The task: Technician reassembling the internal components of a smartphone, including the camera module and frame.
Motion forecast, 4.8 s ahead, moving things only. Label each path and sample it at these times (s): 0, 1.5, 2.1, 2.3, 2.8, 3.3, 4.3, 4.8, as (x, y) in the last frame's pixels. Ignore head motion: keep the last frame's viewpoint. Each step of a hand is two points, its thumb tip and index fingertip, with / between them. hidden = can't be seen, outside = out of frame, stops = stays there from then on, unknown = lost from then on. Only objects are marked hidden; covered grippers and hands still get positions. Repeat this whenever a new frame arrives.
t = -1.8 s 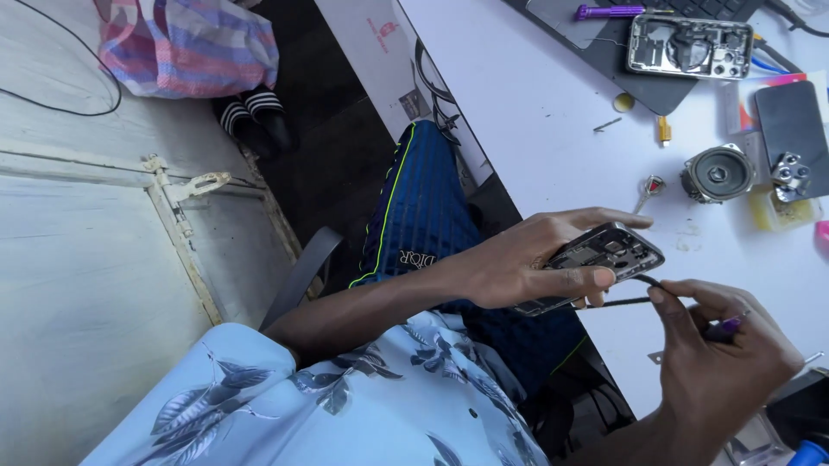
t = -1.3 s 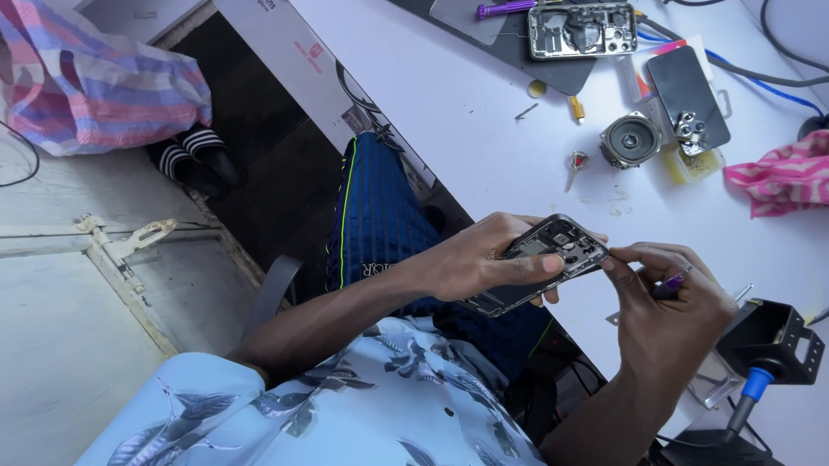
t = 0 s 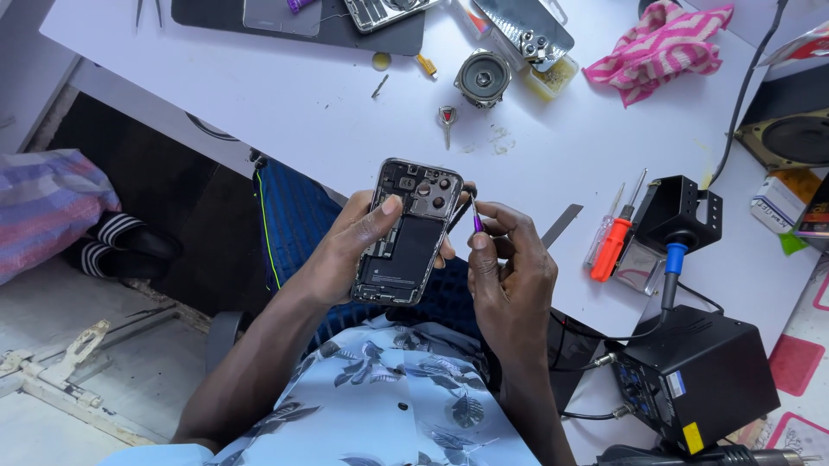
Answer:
opened grey smartphone body: (405, 233) (411, 244) (404, 242) (402, 246) (400, 247) (370, 227) (386, 219) (387, 221)
purple precision screwdriver: (477, 224) (488, 203) (483, 205) (479, 205) (477, 208) (476, 212) hidden hidden
black cord: (465, 201) (488, 186) (474, 176) (471, 178) (467, 176) (464, 186) (402, 199) hidden
left hand: (402, 190)/(456, 225) (416, 223)/(452, 223) (415, 219)/(452, 220) (407, 221)/(451, 236) (409, 224)/(441, 249) (371, 210)/(432, 202) (367, 213)/(418, 158) (371, 215)/(419, 167)
right hand: (488, 234)/(482, 205) (487, 216)/(496, 201) (456, 207)/(478, 182) (462, 202)/(478, 186) (463, 196)/(469, 188) (468, 207)/(467, 192) (418, 224)/(410, 206) (419, 226)/(408, 212)

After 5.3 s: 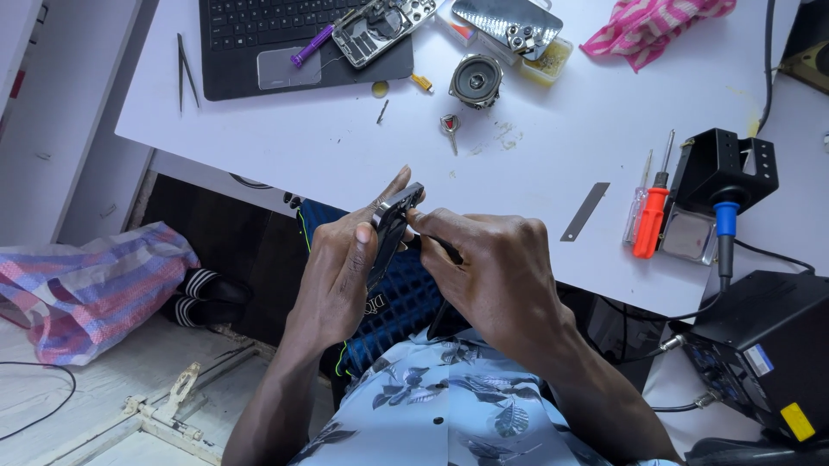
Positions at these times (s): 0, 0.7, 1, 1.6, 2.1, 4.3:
opened grey smartphone body: (390, 236) (427, 233) (442, 231) (443, 226) (438, 229) (441, 275)
left hand: (368, 226)/(411, 174) (407, 204)/(443, 216) (428, 190)/(479, 193) (435, 185)/(474, 222) (429, 189)/(469, 230) (376, 178)/(491, 128)
right hand: (422, 237)/(409, 221) (457, 229)/(452, 213) (472, 220)/(470, 208) (473, 221)/(468, 206) (473, 217)/(466, 200) (670, 311)/(641, 292)

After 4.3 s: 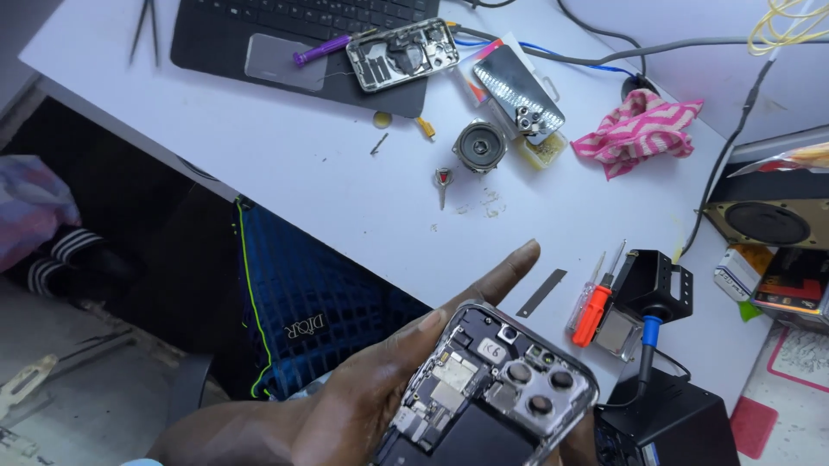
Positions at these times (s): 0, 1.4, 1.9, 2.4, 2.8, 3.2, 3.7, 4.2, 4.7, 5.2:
opened grey smartphone body: (473, 421) (384, 352) (367, 346) (360, 345) (355, 347) (358, 350) (361, 349) (363, 348) (370, 353) (366, 357)
black cord: hidden (490, 377) (467, 358) (406, 335) (400, 337) (399, 338) (410, 346) (409, 359) (444, 361) (430, 355)
left hand: (433, 313)/(524, 252) (447, 381)/(394, 302) (428, 383)/(374, 295) (420, 379)/(373, 286) (405, 361)/(374, 283) (409, 364)/(376, 286) (418, 383)/(381, 285) (421, 383)/(380, 284) (426, 389)/(380, 287) (425, 394)/(389, 291)
right hand: (590, 399)/(571, 380) (484, 389)/(477, 364) (470, 364)/(468, 343) (431, 353)/(414, 333) (440, 356)/(406, 330) (430, 353)/(406, 331) (435, 358)/(416, 334) (439, 374)/(418, 348) (454, 369)/(468, 347) (431, 370)/(442, 345)

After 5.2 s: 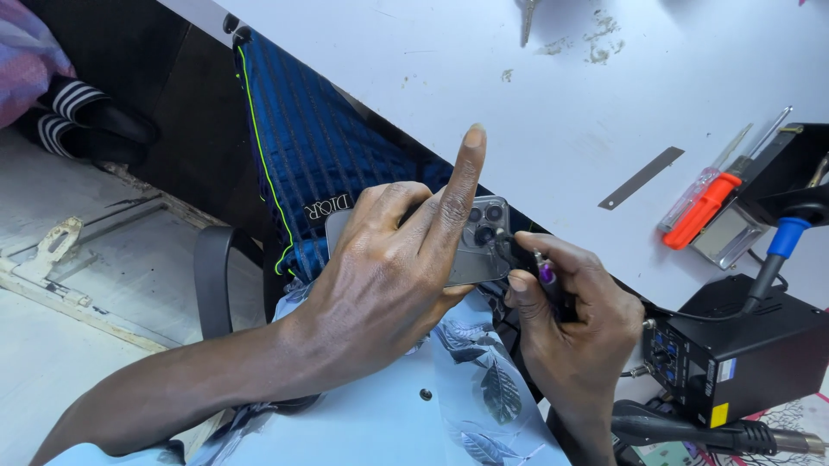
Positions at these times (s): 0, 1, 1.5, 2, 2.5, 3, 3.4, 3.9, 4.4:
opened grey smartphone body: (425, 243) (424, 246) (428, 240) (431, 233) (438, 232) (431, 227) (430, 223) (478, 241) (524, 260)
purple precision screwdriver: (547, 274) (493, 285) (573, 271) (556, 242) (537, 238) (558, 273) (511, 295) (635, 228) (567, 187)
black cord: (510, 249) (482, 245) (543, 258) (526, 235) (510, 218) (529, 254) (488, 270) (571, 219) hidden
left hand: (490, 289)/(474, 155) (484, 250)/(485, 160) (468, 250)/(483, 154) (489, 256)/(496, 140) (492, 248)/(515, 140) (487, 271)/(505, 131) (478, 248)/(495, 131) (509, 308)/(488, 128) (524, 295)/(528, 187)
right hand: (512, 268)/(527, 236) (484, 258)/(489, 246) (534, 263)/(555, 240) (520, 235)/(536, 217) (516, 225)/(524, 215) (536, 251)/(534, 237) (508, 273)/(506, 256) (587, 227)/(593, 221) (529, 182)/(540, 180)

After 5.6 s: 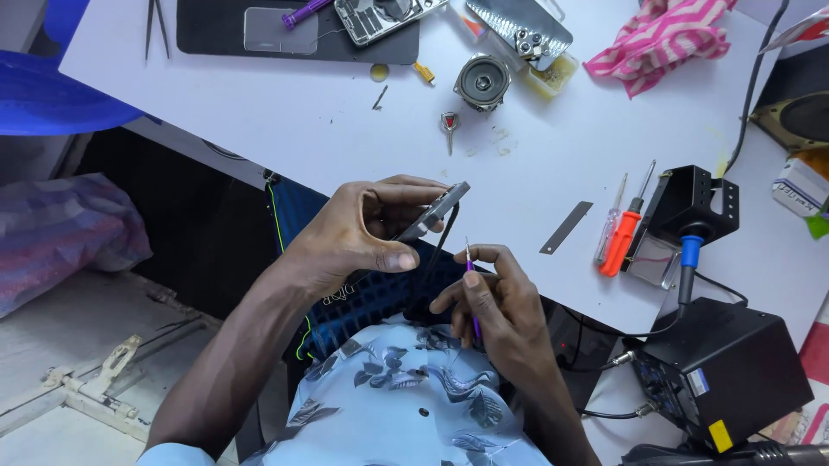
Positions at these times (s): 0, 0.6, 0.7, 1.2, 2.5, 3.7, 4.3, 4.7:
opened grey smartphone body: (421, 224) (425, 229) (424, 230) (424, 233) (406, 235) (409, 257) (414, 269) (416, 266)
purple precision screwdriver: (473, 287) (455, 272) (455, 273) (454, 273) (448, 279) (460, 255) (461, 280) (460, 285)
left hand: (418, 276)/(450, 196) (419, 283)/(454, 202) (418, 283)/(455, 202) (411, 292)/(455, 204) (384, 282)/(445, 205) (367, 307)/(448, 238) (379, 321)/(452, 247) (384, 319)/(456, 244)
right hand: (473, 272)/(459, 258) (454, 260)/(467, 222) (454, 260)/(467, 221) (450, 260)/(449, 220) (434, 268)/(444, 221) (447, 247)/(455, 216) (485, 235)/(442, 214) (462, 242)/(438, 236)

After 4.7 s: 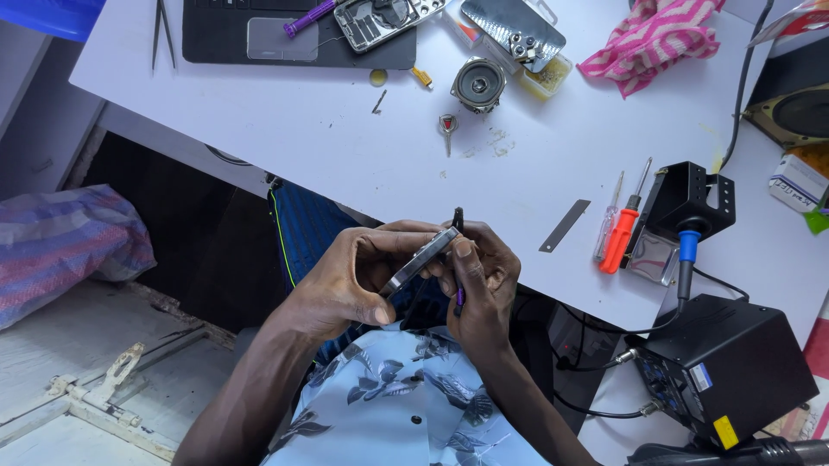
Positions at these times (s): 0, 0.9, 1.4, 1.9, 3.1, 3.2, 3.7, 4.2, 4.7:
opened grey smartphone body: (416, 264) (431, 271) (436, 272) (435, 274) (363, 240) (356, 236) (364, 230) (364, 243) (365, 245)
purple precision screwdriver: (460, 285) hidden hidden hidden (459, 235) (448, 239) (412, 233) (404, 230) (401, 230)
black cord: (459, 220) (468, 220) (467, 228) (467, 226) (451, 220) (437, 224) (394, 221) (386, 217) (386, 220)
left hand: (385, 314)/(456, 244) (426, 328)/(457, 240) (435, 331)/(448, 238) (433, 324)/(454, 237) (351, 235)/(398, 209) (342, 226)/(387, 200) (346, 217)/(386, 192) (363, 230)/(372, 212) (377, 225)/(384, 213)
right hand: (461, 242)/(438, 237) (465, 239)/(446, 226) (465, 247)/(455, 208) (467, 240)/(485, 205) (454, 236)/(467, 241) (444, 241)/(456, 250) (413, 241)/(419, 250) (408, 241)/(412, 250) (402, 241)/(409, 256)

